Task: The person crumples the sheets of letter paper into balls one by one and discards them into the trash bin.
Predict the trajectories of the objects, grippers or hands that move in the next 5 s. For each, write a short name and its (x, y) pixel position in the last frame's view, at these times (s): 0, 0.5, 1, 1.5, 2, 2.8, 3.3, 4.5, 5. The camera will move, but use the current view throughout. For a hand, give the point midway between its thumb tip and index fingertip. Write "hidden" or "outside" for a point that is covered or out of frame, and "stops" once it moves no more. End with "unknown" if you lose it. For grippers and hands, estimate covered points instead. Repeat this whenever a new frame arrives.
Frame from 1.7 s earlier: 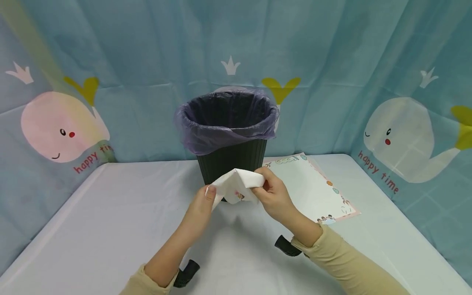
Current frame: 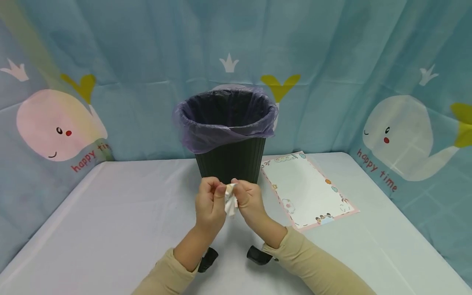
letter paper with cartoon border: (230, 199) (230, 191) (225, 181) (233, 194) (234, 199) (236, 218) (238, 187) (236, 195) (235, 194)
left hand: (216, 187) (225, 185) (216, 180) (226, 193) (225, 203) (233, 211) (229, 192) stops
right hand: (226, 191) (240, 182) (228, 191) (237, 193) (234, 194) (236, 208) (245, 194) (242, 206) (232, 195)

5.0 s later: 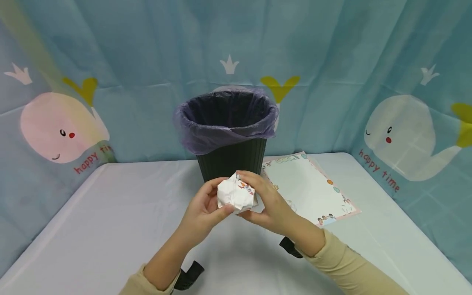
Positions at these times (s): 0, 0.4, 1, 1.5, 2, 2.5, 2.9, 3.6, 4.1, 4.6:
letter paper with cartoon border: (236, 194) (238, 201) (240, 217) (233, 215) (235, 208) (235, 207) (235, 198) (239, 188) (235, 184) (232, 190)
left hand: (227, 195) (225, 196) (231, 215) (229, 215) (225, 211) (225, 212) (227, 202) (230, 190) (219, 174) (214, 178)
right hand: (233, 196) (238, 206) (239, 226) (234, 221) (228, 210) (233, 207) (231, 195) (236, 170) (242, 166) (238, 176)

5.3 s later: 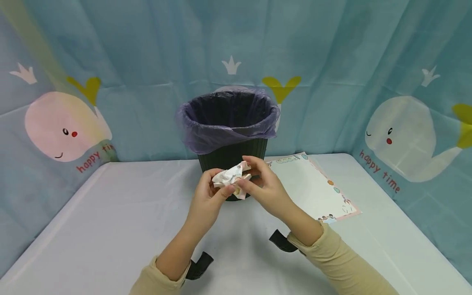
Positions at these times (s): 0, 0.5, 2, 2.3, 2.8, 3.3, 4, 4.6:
letter paper with cartoon border: (232, 179) (234, 183) (237, 184) (238, 187) (238, 190) (242, 183) (231, 182) (233, 181)
left hand: (225, 180) (225, 188) (225, 188) (226, 192) (227, 188) (229, 184) (225, 181) (228, 185)
right hand: (232, 170) (231, 186) (237, 184) (238, 187) (239, 193) (243, 188) (234, 193) (239, 192)

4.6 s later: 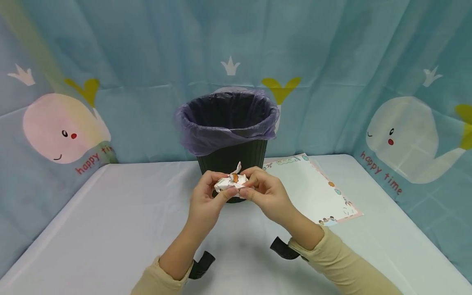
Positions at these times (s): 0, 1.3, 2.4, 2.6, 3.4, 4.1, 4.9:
letter paper with cartoon border: (232, 183) (236, 204) (246, 215) (246, 215) (239, 210) (244, 213) (241, 191)
left hand: (227, 187) (230, 209) (235, 215) (237, 213) (229, 204) (238, 209) (203, 164)
right hand: (237, 195) (248, 211) (248, 218) (250, 218) (241, 216) (240, 211) (245, 189)

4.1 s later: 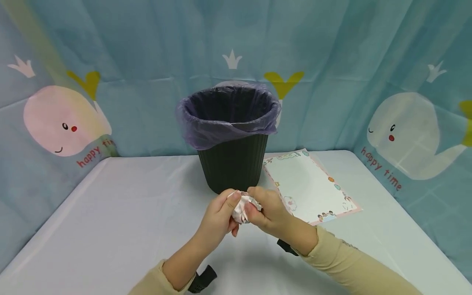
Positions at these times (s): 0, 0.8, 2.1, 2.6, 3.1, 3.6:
letter paper with cartoon border: (244, 207) (242, 186) (254, 179) (258, 170) (262, 128) hidden
left hand: (238, 203) (204, 158) (181, 104) stops
right hand: (241, 205) (245, 183) (256, 173) (262, 163) (268, 122) unknown

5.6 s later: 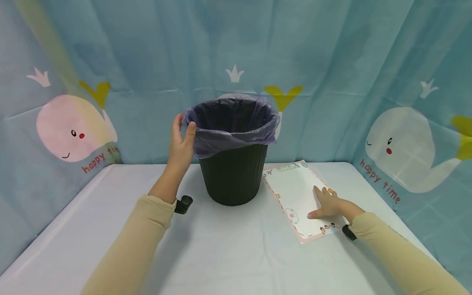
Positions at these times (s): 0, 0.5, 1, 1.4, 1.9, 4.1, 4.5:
letter paper with cartoon border: (306, 200) (301, 200) (304, 191) (291, 194) (245, 200) (226, 194) (232, 195)
left hand: (180, 117) (186, 156) (198, 179) (225, 202) (233, 212) (202, 180) (228, 193)
right hand: (309, 204) (308, 203) (320, 195) (327, 202) (283, 202) (235, 198) (236, 192)

